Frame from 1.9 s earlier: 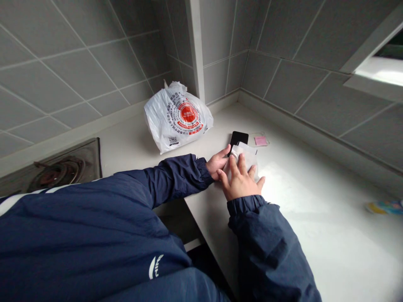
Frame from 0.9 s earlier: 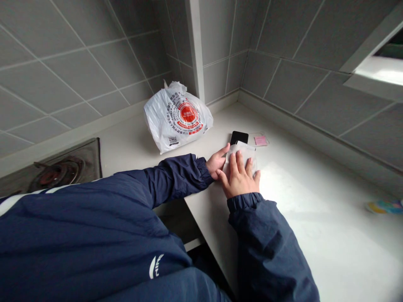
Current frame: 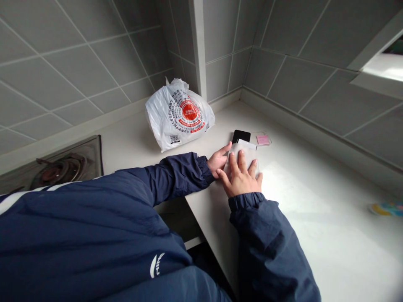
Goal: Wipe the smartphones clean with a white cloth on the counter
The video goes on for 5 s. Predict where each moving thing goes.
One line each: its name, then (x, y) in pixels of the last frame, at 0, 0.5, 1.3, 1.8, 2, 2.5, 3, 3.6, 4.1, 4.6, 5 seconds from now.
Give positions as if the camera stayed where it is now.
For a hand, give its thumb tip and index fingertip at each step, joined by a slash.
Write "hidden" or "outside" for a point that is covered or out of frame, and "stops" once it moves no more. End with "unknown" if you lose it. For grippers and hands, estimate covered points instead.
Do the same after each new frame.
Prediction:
white cloth: (243, 152) (241, 153) (241, 153) (242, 153) (244, 152) (238, 158) (239, 159) (241, 160) (240, 156) (245, 155) (244, 158)
left hand: (231, 146)/(254, 156) (230, 144)/(254, 157) (231, 143)/(252, 152) (230, 142)/(251, 148) (232, 143)/(252, 149) (221, 138)/(245, 146) (224, 139)/(244, 143) (225, 140)/(245, 143) (226, 141)/(246, 145) (229, 146)/(251, 151) (231, 149)/(250, 156)
right hand: (220, 169)/(232, 153) (218, 168)/(230, 152) (226, 170)/(231, 155) (227, 168)/(230, 155) (227, 169)/(232, 154) (225, 172)/(224, 161) (228, 175)/(229, 161) (222, 175)/(230, 159) (222, 174)/(230, 160) (225, 172)/(236, 157) (223, 173)/(233, 157)

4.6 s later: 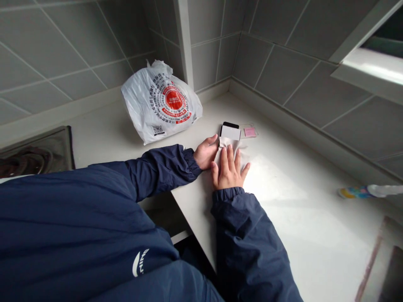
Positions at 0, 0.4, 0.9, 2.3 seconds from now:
white cloth: (232, 145) (230, 149) (232, 143) (221, 179)
black smartphone: (228, 135) (233, 137) (222, 144) (221, 142)
left hand: (216, 137)/(237, 142) (218, 140)/(237, 147) (218, 138)/(240, 141) (209, 130)/(231, 131)
right hand: (211, 164)/(222, 148) (209, 165)/(220, 148) (217, 161)/(229, 147) (230, 155)/(228, 170)

